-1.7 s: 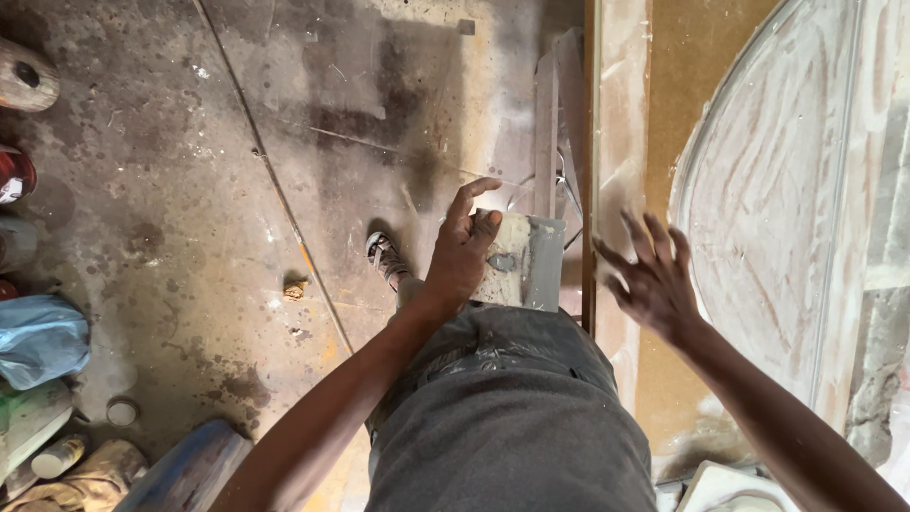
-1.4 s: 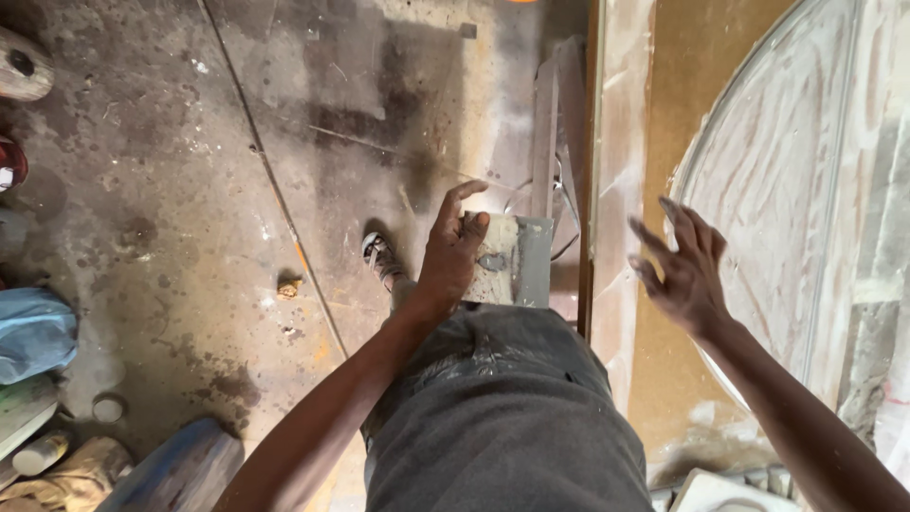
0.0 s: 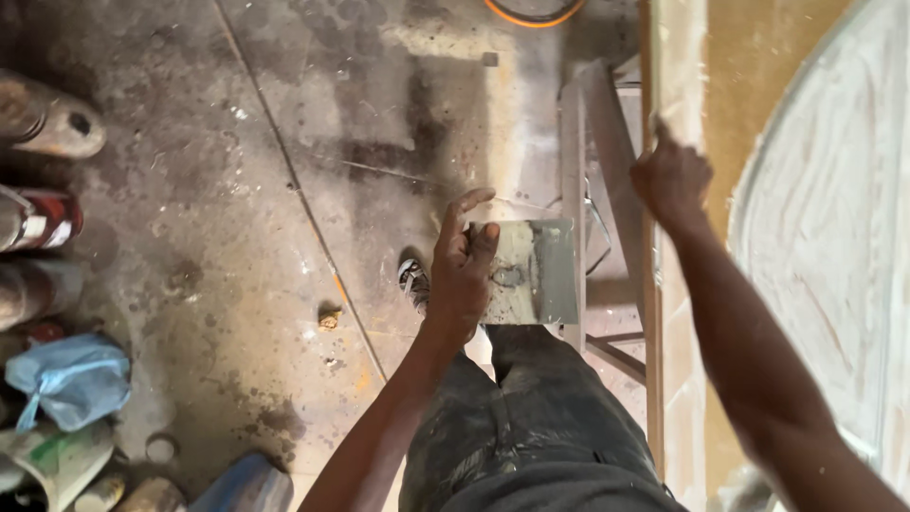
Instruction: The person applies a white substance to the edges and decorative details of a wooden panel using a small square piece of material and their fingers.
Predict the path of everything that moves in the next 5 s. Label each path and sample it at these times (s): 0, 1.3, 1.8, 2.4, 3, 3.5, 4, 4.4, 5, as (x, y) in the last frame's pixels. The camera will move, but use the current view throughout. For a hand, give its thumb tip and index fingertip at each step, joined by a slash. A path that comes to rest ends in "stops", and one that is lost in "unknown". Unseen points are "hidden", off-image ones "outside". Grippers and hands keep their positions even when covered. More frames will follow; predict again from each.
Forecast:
square metal putty scraper: (523, 272) (635, 314) (643, 310) (565, 293) (556, 377) (573, 446) (583, 452) (593, 461) (564, 500)
left hand: (499, 227)/(491, 195) (631, 259)/(635, 222) (632, 258)/(636, 224) (548, 257)/(553, 234) (534, 345)/(529, 318) (549, 424)/(534, 391) (557, 425)/(543, 392) (571, 429)/(557, 396) (543, 470)/(530, 429)
right hand: (657, 156)/(659, 113) (688, 369)/(687, 341) (700, 386)/(689, 323) (635, 376)/(616, 350) (695, 313)/(653, 300) (702, 319)/(642, 306) (719, 309)/(658, 298) (705, 344)/(651, 331) (715, 358)/(653, 351)

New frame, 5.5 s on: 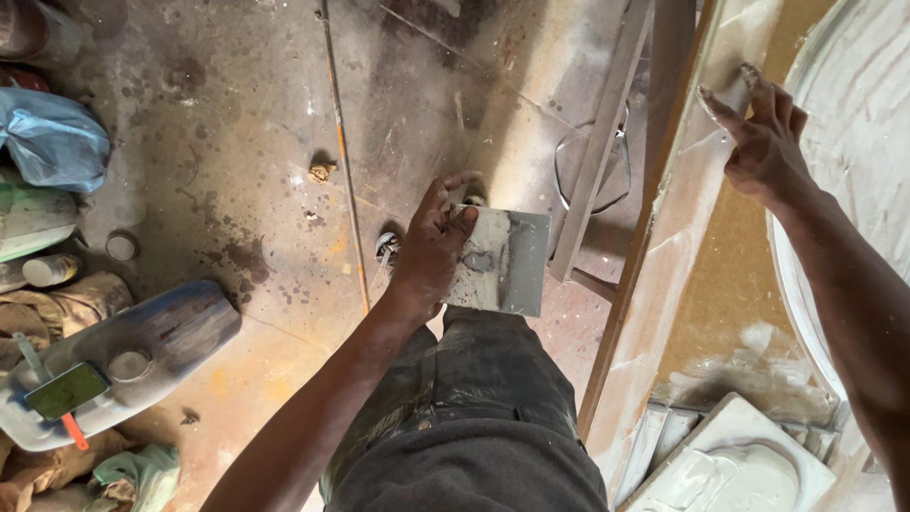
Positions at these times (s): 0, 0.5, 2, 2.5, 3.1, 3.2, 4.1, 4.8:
square metal putty scraper: (498, 260) (506, 271) (489, 230) (493, 280) (488, 334) (494, 342) (586, 472) outside
left hand: (479, 209)/(479, 178) (490, 223)/(490, 189) (463, 170)/(472, 130) (484, 221)/(495, 180) (485, 285)/(502, 251) (497, 291)/(513, 258) (603, 428)/(632, 395) (642, 479)/(651, 468)
right hand: (751, 160)/(702, 97) (721, 179)/(685, 132) (684, 111)/(709, 62) (651, 178)/(687, 135) (595, 332)/(625, 299) (587, 360)/(576, 351) (579, 495)/(610, 457) outside

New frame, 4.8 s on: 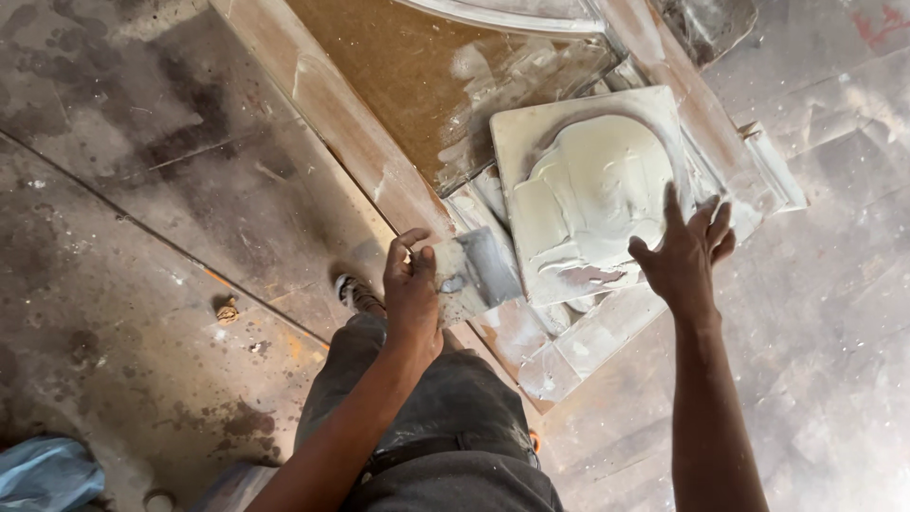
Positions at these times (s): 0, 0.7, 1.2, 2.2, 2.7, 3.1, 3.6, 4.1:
square metal putty scraper: (473, 273) (495, 222) (572, 264) (549, 195) (535, 218) (585, 252) (528, 231) (520, 222)
left hand: (429, 244)/(432, 229) (457, 176)/(469, 173) (459, 309)/(467, 304) (419, 239)/(423, 243) (403, 237)/(408, 236) (402, 236)/(407, 237) (396, 239)/(397, 241) (390, 242)/(396, 241)
right hand: (640, 235)/(691, 186) (445, 324)/(500, 271) (569, 282)/(566, 282) (558, 208)/(557, 188) (538, 236)/(524, 222) (566, 257)/(571, 251) (512, 258)/(512, 238) (536, 232)/(533, 215)

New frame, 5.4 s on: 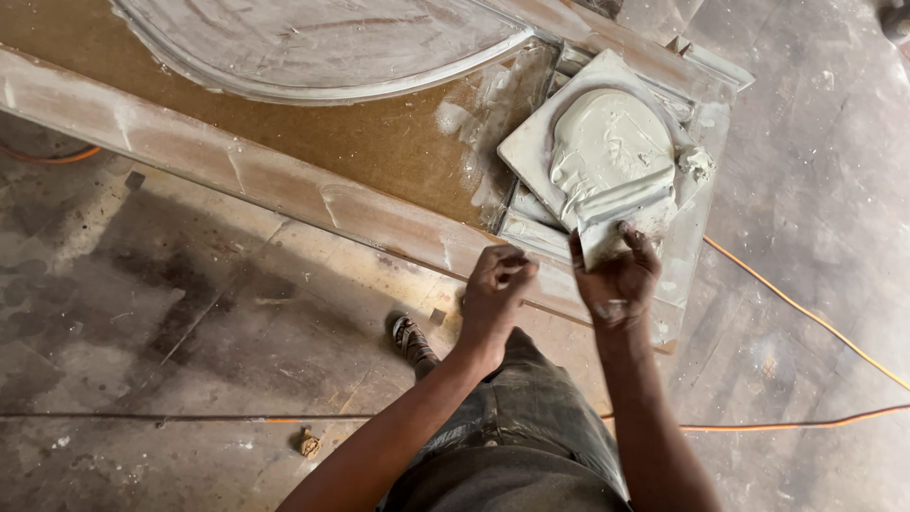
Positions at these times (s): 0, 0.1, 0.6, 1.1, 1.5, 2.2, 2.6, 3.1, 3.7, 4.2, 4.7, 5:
square metal putty scraper: (623, 220) (617, 213) (516, 258) (556, 308) (519, 347) (481, 463) (508, 493) (463, 454) (399, 458) (403, 487) (426, 480) (435, 471)
left hand: (535, 268)/(523, 259) (569, 263)/(544, 237) (485, 229)/(486, 225) (509, 290)/(512, 281) (465, 354)/(469, 345) (435, 481)/(435, 464) (454, 506)/(453, 487) (414, 466)/(413, 455) (361, 488)/(362, 476) outside/(361, 508) (384, 509)/(388, 495) (393, 497)/(397, 479)
right hand: (627, 228)/(620, 214) (618, 229)/(602, 215) (594, 231)/(589, 148) (602, 237)/(568, 241) (575, 337)/(543, 331) (576, 432)/(543, 457) (569, 433)/(522, 403) (545, 424)/(500, 415) (392, 208)/(341, 252) (388, 174)/(376, 224) (423, 219)/(392, 252) (464, 218)/(412, 271)

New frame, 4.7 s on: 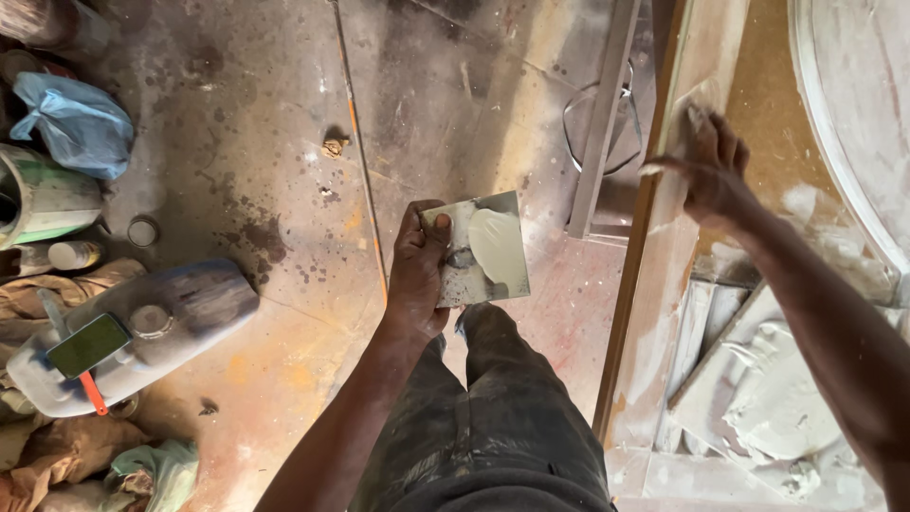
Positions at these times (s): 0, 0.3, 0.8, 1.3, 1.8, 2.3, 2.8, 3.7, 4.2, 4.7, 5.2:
square metal putty scraper: (476, 250) (483, 259) (482, 272) (511, 280) (550, 302) (502, 250) (467, 270) (486, 285) (473, 304) (497, 325) (513, 337)
left hand: (442, 212)/(449, 214) (452, 219)/(462, 221) (448, 236)/(457, 235) (489, 238)/(492, 234) (538, 252)/(541, 253) (476, 213)/(481, 216) (439, 235)/(445, 234) (465, 246)/(471, 245) (452, 266)/(459, 264) (482, 281)/(487, 278) (507, 287)/(509, 288)
right hand: (684, 198)/(642, 172) (703, 239)/(629, 198) (740, 181)/(675, 169) (700, 249)/(646, 212) (571, 364)/(561, 322) (664, 239)/(655, 204) (671, 220)/(656, 197) (668, 223)/(643, 215) (646, 258)/(635, 216) (663, 246)/(649, 222) (635, 330)/(623, 300)

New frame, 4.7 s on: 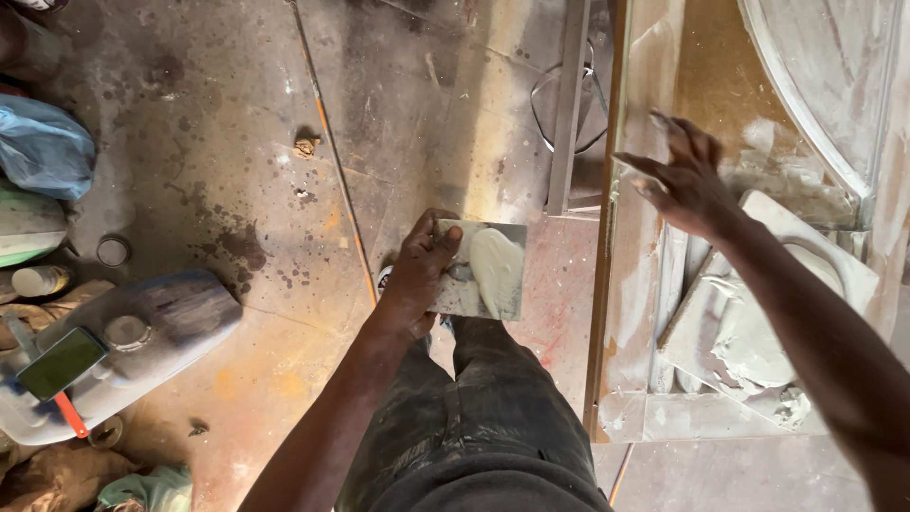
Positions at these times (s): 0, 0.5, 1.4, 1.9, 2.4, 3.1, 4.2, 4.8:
square metal putty scraper: (478, 269) (495, 278) (567, 348) (536, 334) (476, 381) (469, 389) (490, 417) (491, 424)
left hand: (457, 225)/(463, 224) (483, 227)/(485, 230) (551, 307)/(553, 301) (495, 320)/(499, 316) (439, 361)/(444, 359) (431, 372)/(436, 369) (457, 395)/(464, 392) (460, 395)/(467, 391)
right hand: (635, 184)/(619, 164) (617, 271)/(602, 244) (594, 362)/(593, 304) (637, 404)/(615, 375) (646, 238)/(622, 224) (647, 209)/(618, 194) (636, 339)/(612, 302) (613, 337)/(597, 317)

